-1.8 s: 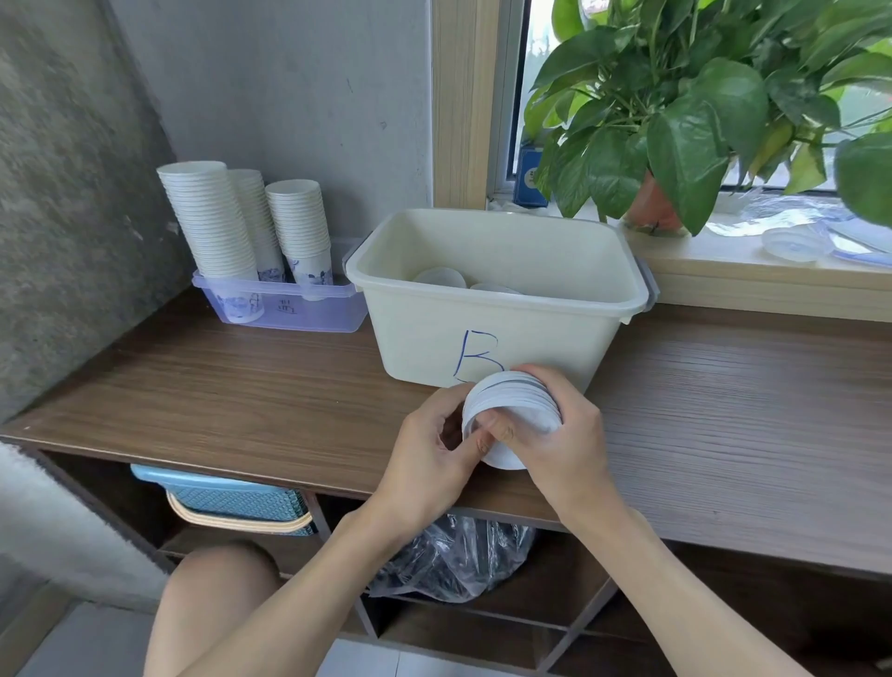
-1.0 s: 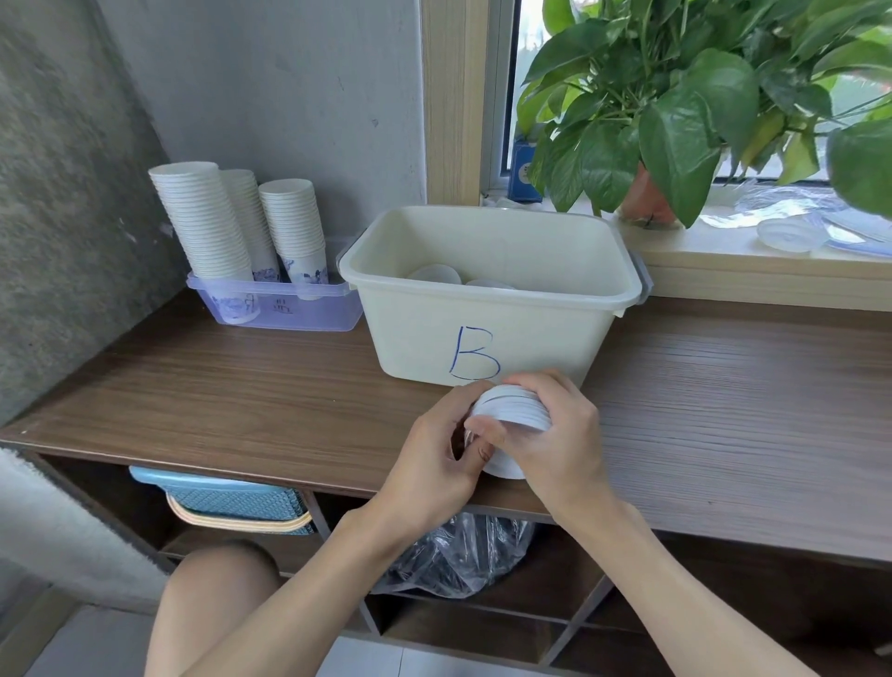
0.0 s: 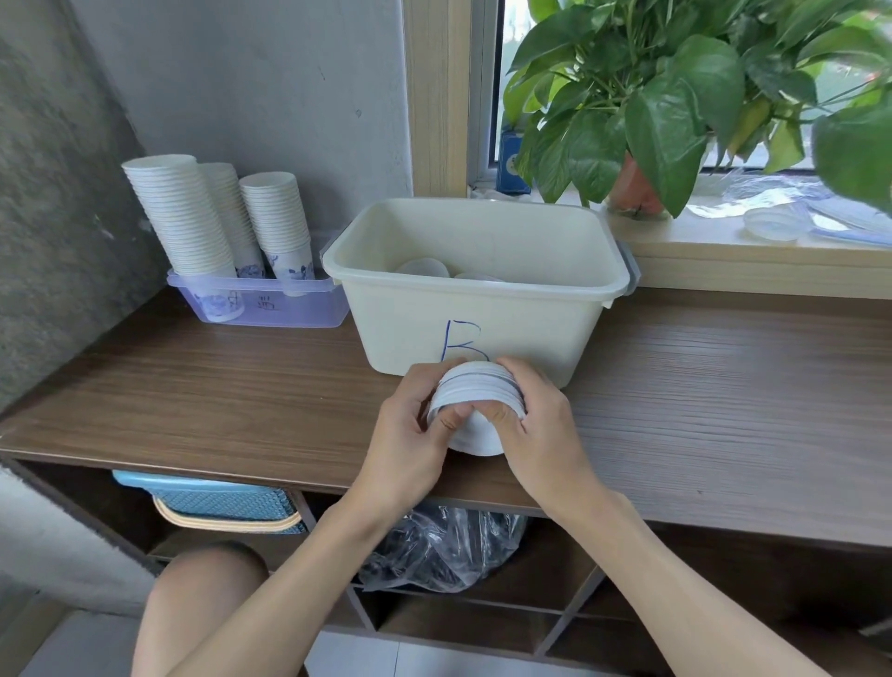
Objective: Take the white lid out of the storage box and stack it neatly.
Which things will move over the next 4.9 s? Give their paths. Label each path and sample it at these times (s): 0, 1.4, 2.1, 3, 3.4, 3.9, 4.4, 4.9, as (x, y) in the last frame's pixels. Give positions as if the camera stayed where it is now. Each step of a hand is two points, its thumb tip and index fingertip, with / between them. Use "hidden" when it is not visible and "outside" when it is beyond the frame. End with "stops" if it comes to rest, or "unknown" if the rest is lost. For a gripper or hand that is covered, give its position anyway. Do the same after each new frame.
stack of white lids: (477, 406) (476, 407) (491, 413) (493, 410) (494, 417) (495, 404) (504, 413) (499, 411)
left hand: (472, 393)/(466, 356) (462, 394)/(478, 372) (488, 402)/(482, 369) (498, 407)/(490, 381) (500, 416)/(495, 385) (495, 405)/(490, 375) (507, 429)/(497, 373) (496, 425)/(498, 382)
right hand: (471, 391)/(480, 363) (478, 392)/(476, 374) (487, 377)/(491, 370) (486, 374)/(491, 363) (485, 372)/(493, 379) (516, 362)/(497, 360) (515, 360)/(513, 384) (493, 369)/(492, 369)

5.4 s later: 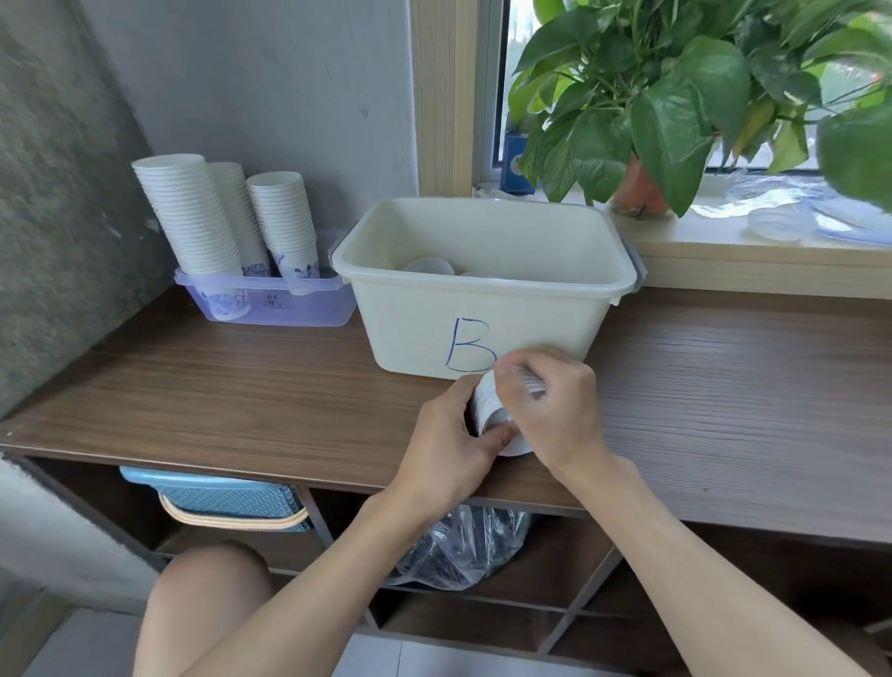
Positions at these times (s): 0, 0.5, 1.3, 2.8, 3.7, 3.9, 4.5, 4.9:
stack of white lids: (507, 410) (512, 414) (411, 187) (393, 193) (475, 365) (475, 397) (493, 413) (490, 418)
white plastic lid: (429, 268) (429, 268) (429, 268) (449, 202) (538, 334) (510, 385) hidden hidden
left hand: (509, 423)/(505, 385) (515, 427)/(509, 398) (408, 176)/(401, 193) (388, 184)/(370, 153) (469, 334)/(484, 325) (463, 371)/(470, 359) (492, 402)/(479, 369) (483, 405)/(491, 370)
right hand: (504, 360)/(498, 368) (522, 362)/(513, 383) (470, 195)/(469, 216) (474, 208)/(457, 179) (557, 347)/(555, 286) (536, 394)/(527, 348) (480, 402)/(494, 357) (476, 407)/(493, 368)

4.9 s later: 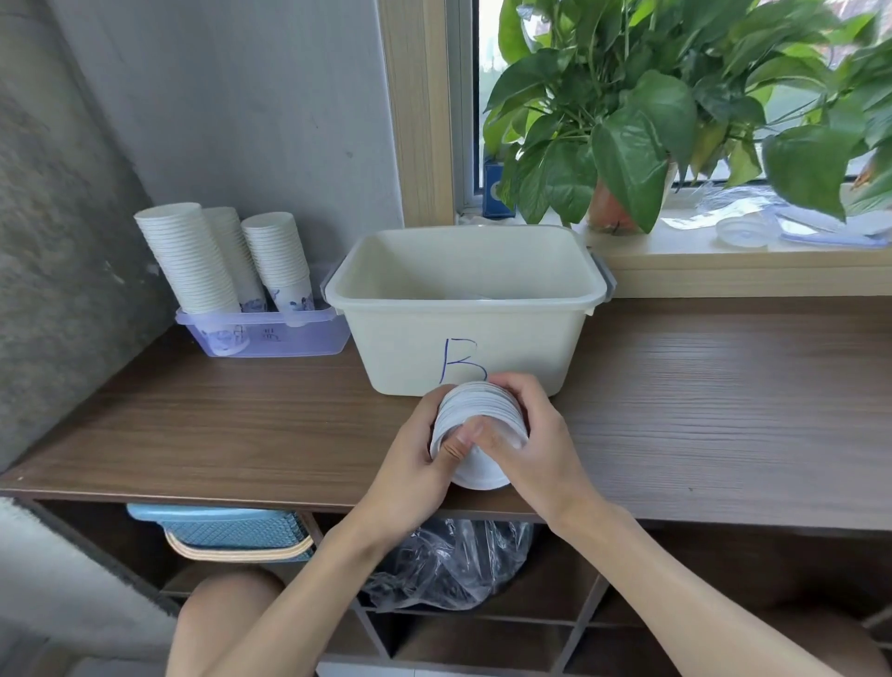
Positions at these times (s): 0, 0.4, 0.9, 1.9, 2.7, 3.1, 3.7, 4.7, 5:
stack of white lids: (479, 433) (477, 434) (477, 440) (465, 437) (461, 432) (460, 437) (468, 413) stops
left hand: (473, 421)/(478, 387) (470, 420)/(476, 390) (442, 391)/(480, 404) (438, 379)/(466, 394) (409, 391)/(463, 397) (416, 393)/(458, 402) (412, 379)/(458, 384) (430, 365)/(454, 403) (472, 380)/(467, 378)
right hand: (465, 423)/(480, 385) (466, 399)/(465, 381) (467, 401)/(467, 387) (452, 408)/(452, 379) (476, 382)/(462, 396) (472, 388)/(464, 401) (490, 370)/(474, 377) (471, 381)/(458, 378) (489, 380)/(468, 369)

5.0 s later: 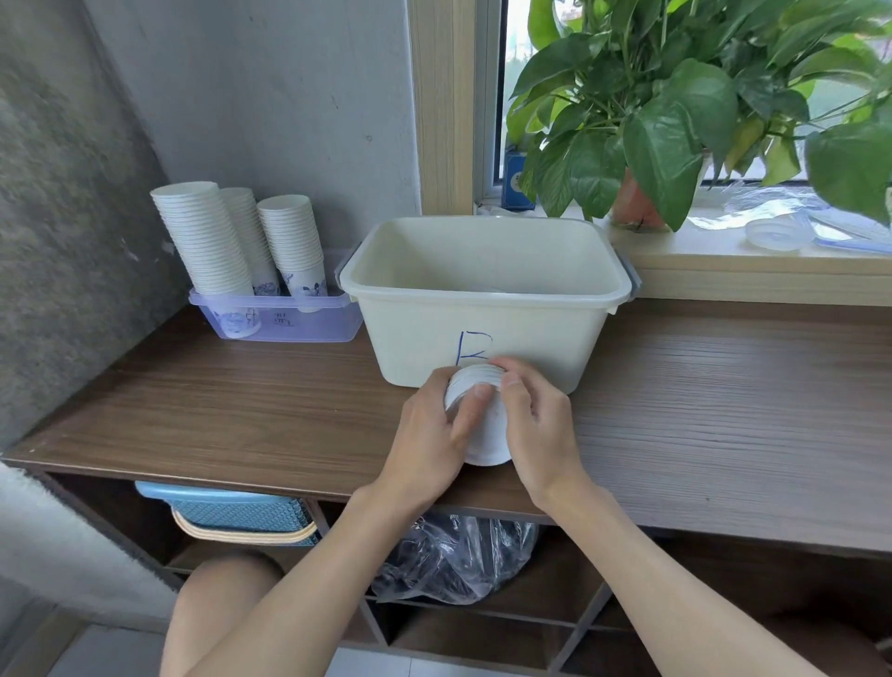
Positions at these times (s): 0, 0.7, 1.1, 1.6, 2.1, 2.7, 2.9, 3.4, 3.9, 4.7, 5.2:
stack of white lids: (481, 413) (490, 413) (483, 410) (487, 418) (478, 417) (482, 416) (479, 415) (467, 414) (465, 420) (423, 207) (417, 235)
left hand: (487, 375)/(480, 373) (499, 398)/(481, 374) (486, 411)/(464, 365) (485, 413)/(483, 381) (485, 406)/(462, 358) (483, 416)/(480, 379) (478, 416)/(477, 377) (467, 401)/(459, 371) (465, 422)/(464, 381) (427, 202)/(399, 169) (424, 228)/(395, 209)
right hand: (504, 377)/(482, 364) (532, 365)/(495, 369) (469, 389)/(476, 355) (477, 381)/(487, 373) (465, 392)/(474, 358) (472, 382)/(479, 369) (463, 380)/(477, 371) (463, 391)/(470, 359) (464, 389)/(464, 378) (481, 214)/(482, 240) (461, 294)/(470, 269)

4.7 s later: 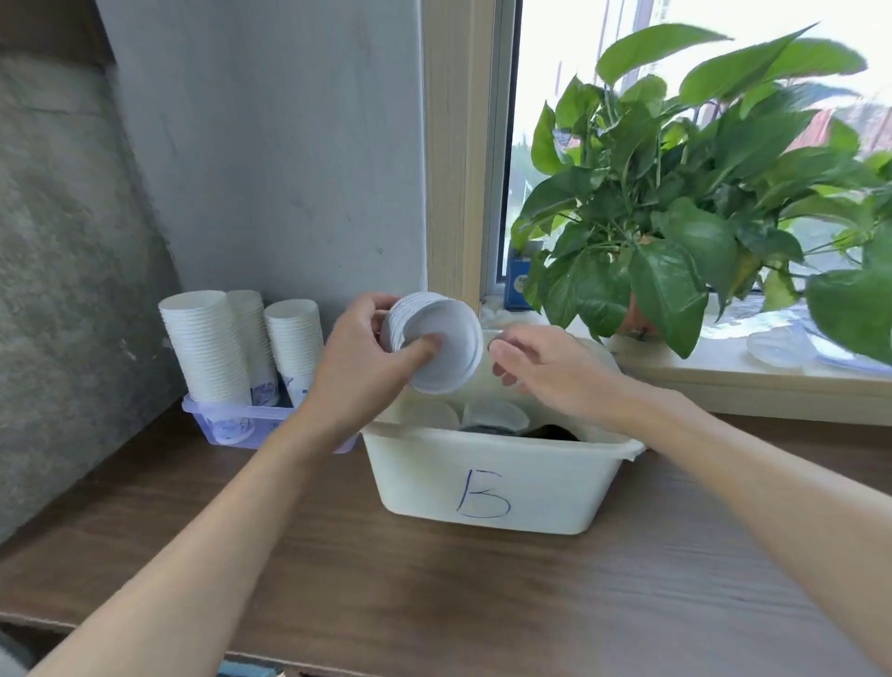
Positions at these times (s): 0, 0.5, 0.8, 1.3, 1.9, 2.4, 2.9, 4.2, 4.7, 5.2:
stack of white lids: (435, 342) (426, 359) (426, 362) (411, 335) (446, 513) (501, 595) (506, 586) (503, 590) (521, 581) (510, 580)
white plastic lid: (495, 417) (495, 417) (486, 408) (496, 358) (498, 506) (514, 604) hidden hidden hidden hidden
left hand: (439, 338)/(411, 303) (434, 355)/(404, 330) (429, 356)/(398, 328) (412, 326)/(388, 289) (435, 491)/(452, 439) (518, 613)/(498, 531) (520, 591)/(481, 502) (514, 587)/(494, 518) (523, 586)/(488, 509) (511, 574)/(490, 513)
right hand: (492, 345)/(492, 369) (467, 410)/(476, 379) (476, 417)/(481, 377) (512, 338)/(516, 345) (519, 482)/(508, 469) (493, 619)/(510, 526) (490, 584)/(499, 513) (465, 602)/(484, 519) (505, 559)/(518, 516) (499, 559)/(505, 509)

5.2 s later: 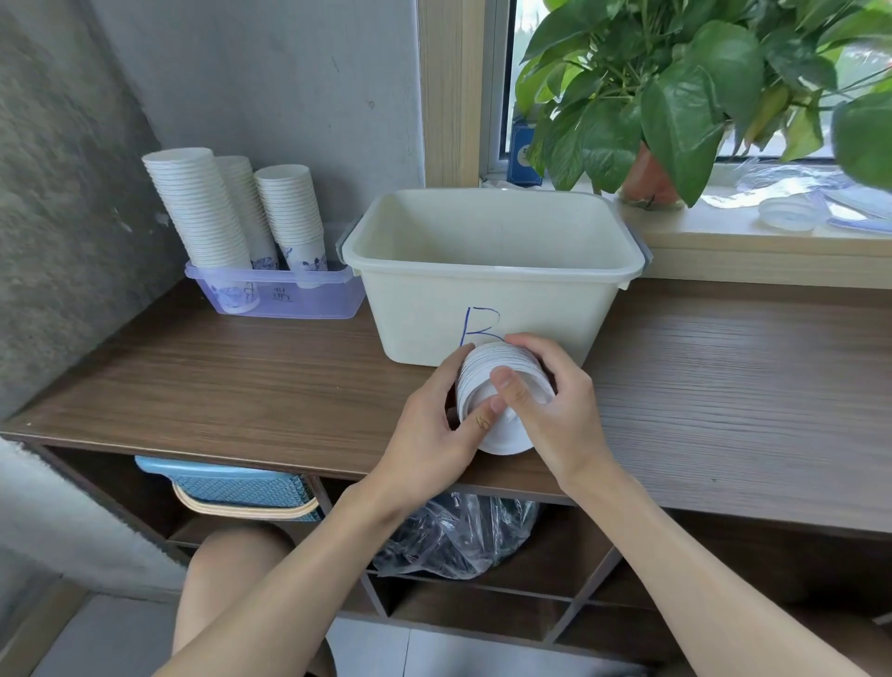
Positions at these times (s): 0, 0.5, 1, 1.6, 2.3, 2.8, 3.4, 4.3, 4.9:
stack of white lids: (503, 396) (505, 400) (506, 393) (509, 393) (512, 394) (516, 399) (428, 265) (425, 198) (391, 189)
left hand: (504, 390)/(486, 349) (506, 394)/(492, 353) (509, 399)/(478, 336) (509, 397)/(503, 355) (503, 400)/(501, 359) (507, 403)/(500, 367) (409, 262)/(421, 246) (399, 177)/(400, 213) (361, 181)/(364, 201)
right hand: (493, 370)/(500, 338) (499, 364)/(503, 343) (490, 372)/(501, 334) (493, 366)/(511, 341) (494, 362)/(505, 337) (495, 362)/(503, 346) (521, 273)/(521, 245) (489, 248)/(485, 249) (433, 293)/(430, 283)

